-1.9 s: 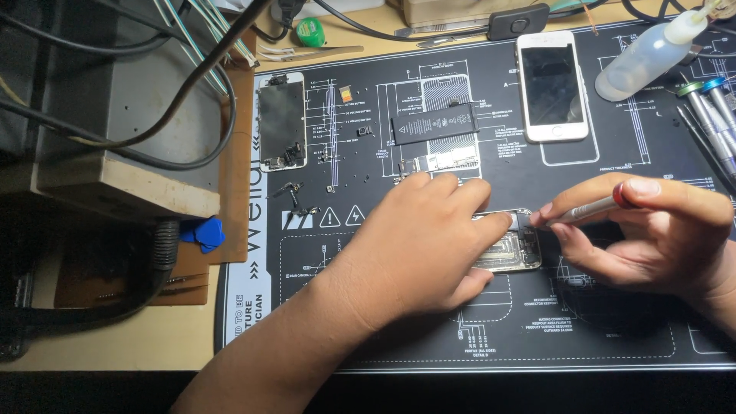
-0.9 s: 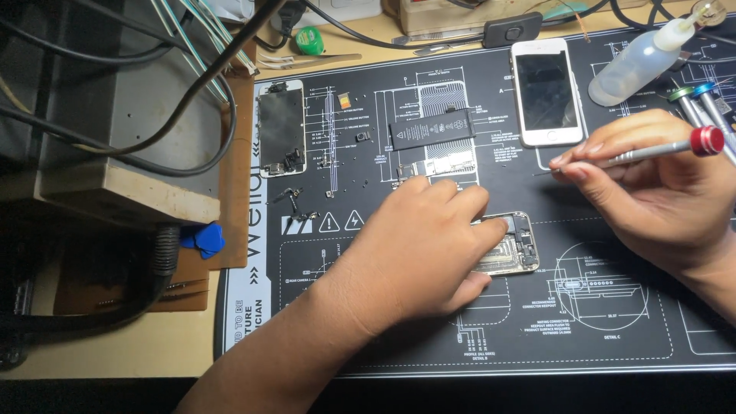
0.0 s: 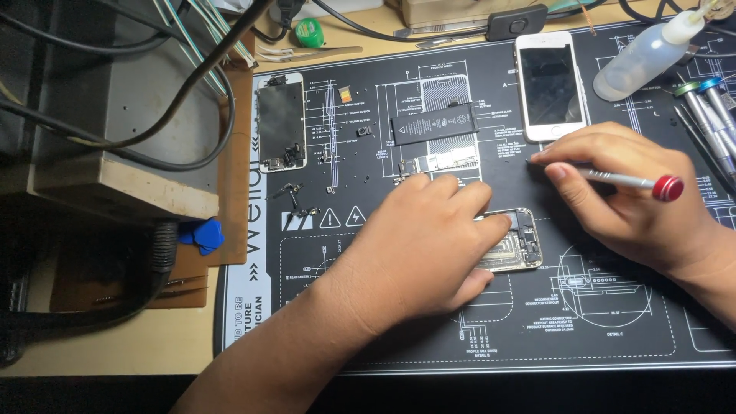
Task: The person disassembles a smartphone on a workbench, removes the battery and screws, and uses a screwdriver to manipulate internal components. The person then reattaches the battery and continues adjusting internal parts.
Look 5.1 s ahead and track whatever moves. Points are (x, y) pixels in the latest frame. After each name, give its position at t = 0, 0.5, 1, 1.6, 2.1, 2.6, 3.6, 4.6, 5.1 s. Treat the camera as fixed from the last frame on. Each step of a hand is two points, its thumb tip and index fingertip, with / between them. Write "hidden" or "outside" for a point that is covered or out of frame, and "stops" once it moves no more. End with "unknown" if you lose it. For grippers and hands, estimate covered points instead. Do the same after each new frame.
silver precision screwdriver with red cap: (615, 178) (629, 175) (673, 170) (647, 163) (654, 158) (609, 218) (604, 220) (558, 334) (558, 334)
left hand: (488, 275)/(486, 232) (489, 275)/(488, 232) (485, 281)/(511, 210) (463, 227)/(466, 234) (466, 224)/(469, 234) (506, 280)/(488, 236) (493, 238)/(474, 240) (493, 289)/(489, 229) (489, 278)/(493, 227)
right hand: (552, 168)/(542, 159) (565, 159)/(543, 160) (632, 164)/(627, 139) (587, 177)/(598, 183) (601, 174)/(627, 143) (574, 239)/(660, 204) (574, 239)/(610, 209) (548, 307)/(535, 295) (560, 323)/(525, 293)

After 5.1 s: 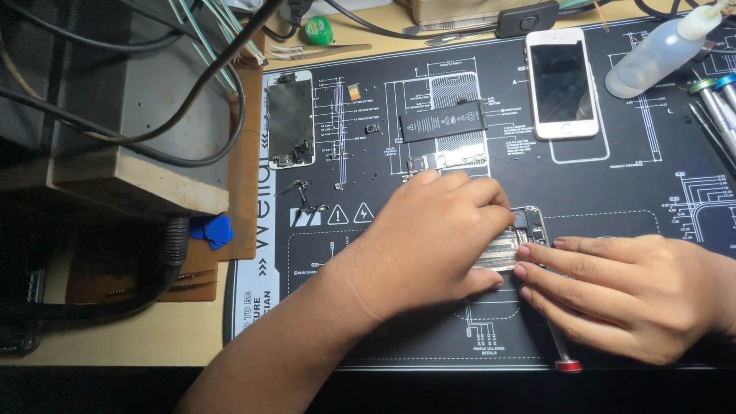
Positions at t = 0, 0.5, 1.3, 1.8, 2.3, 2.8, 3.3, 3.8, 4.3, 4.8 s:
silver precision screwdriver with red cap: (557, 337) (557, 337) (557, 337) (557, 337) (557, 337) (557, 337) (557, 337) (663, 229) (639, 199) (626, 207)
left hand: (495, 278)/(499, 227) (495, 284)/(503, 222) (493, 266)/(512, 212) (494, 268)/(509, 214) (496, 269)/(510, 216) (501, 230)/(519, 214) (513, 230)/(510, 221) (511, 239)/(506, 226) (511, 237)/(523, 220) (513, 243)/(513, 228)
right hand: (566, 324)/(532, 293) (565, 320)/(536, 290) (562, 314)/(528, 287) (556, 316)/(518, 290) (561, 314)/(523, 288) (562, 312)/(524, 289) (566, 315)/(524, 288) (614, 245)/(597, 213) (593, 230)/(664, 119) (584, 235)/(671, 150)

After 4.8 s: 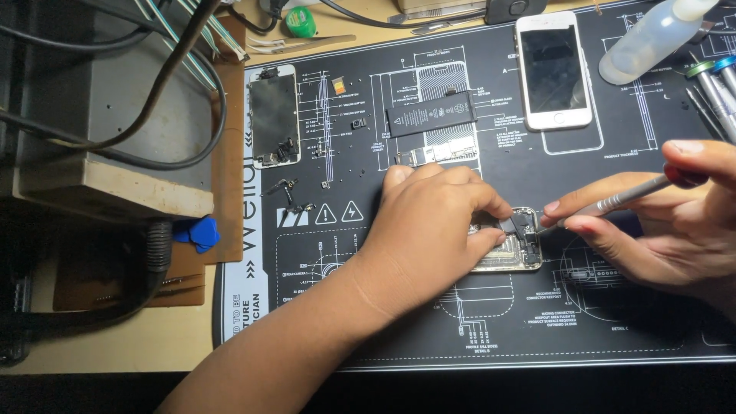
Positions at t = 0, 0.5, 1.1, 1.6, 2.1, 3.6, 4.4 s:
silver precision screwdriver with red cap: (618, 200) (609, 211) (606, 238) (603, 238) (583, 273) (587, 257) (590, 248)
right hand: (576, 228)/(664, 138) (567, 238)/(634, 165) (623, 217)/(554, 241) (617, 220)/(552, 243) (610, 286)/(546, 251) (577, 277)/(563, 247) (567, 271)/(547, 232)

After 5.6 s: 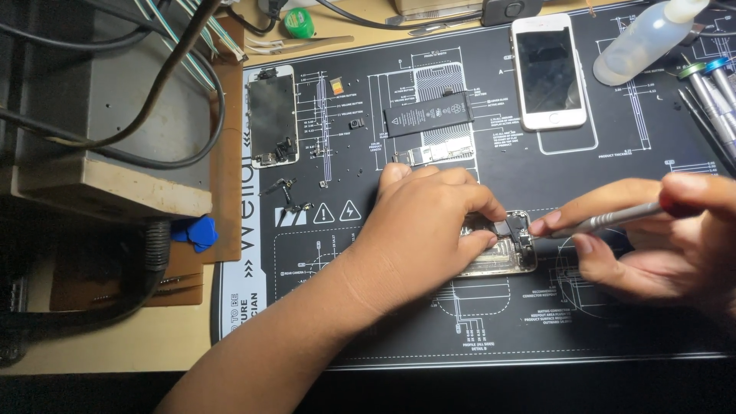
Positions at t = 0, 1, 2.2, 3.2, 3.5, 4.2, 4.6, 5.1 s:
silver precision screwdriver with red cap: (612, 217) (603, 156) (656, 185) (593, 233) (593, 232) (578, 250) (578, 254) (580, 247)
right hand: (577, 236)/(657, 164) (548, 167)/(569, 159) (601, 190)/(677, 118) (568, 244)/(550, 237) (563, 245)/(549, 236) (559, 253)/(540, 249) (563, 273)/(584, 251) (566, 256)/(598, 242)

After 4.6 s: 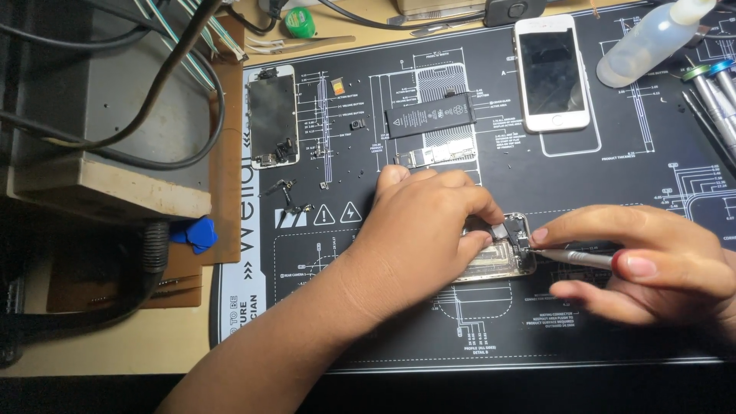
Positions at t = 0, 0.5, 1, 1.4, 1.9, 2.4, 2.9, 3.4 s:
silver precision screwdriver with red cap: (581, 258) (583, 251) (597, 239) (637, 145) (611, 145) (594, 201) (629, 191) (668, 223)
right hand: (565, 276)/(587, 255) (568, 260)/(601, 246) (571, 250)/(557, 239) (586, 174)/(633, 110) (566, 163)/(581, 138) (543, 184)/(536, 175) (568, 175)/(552, 172) (584, 204)/(589, 194)

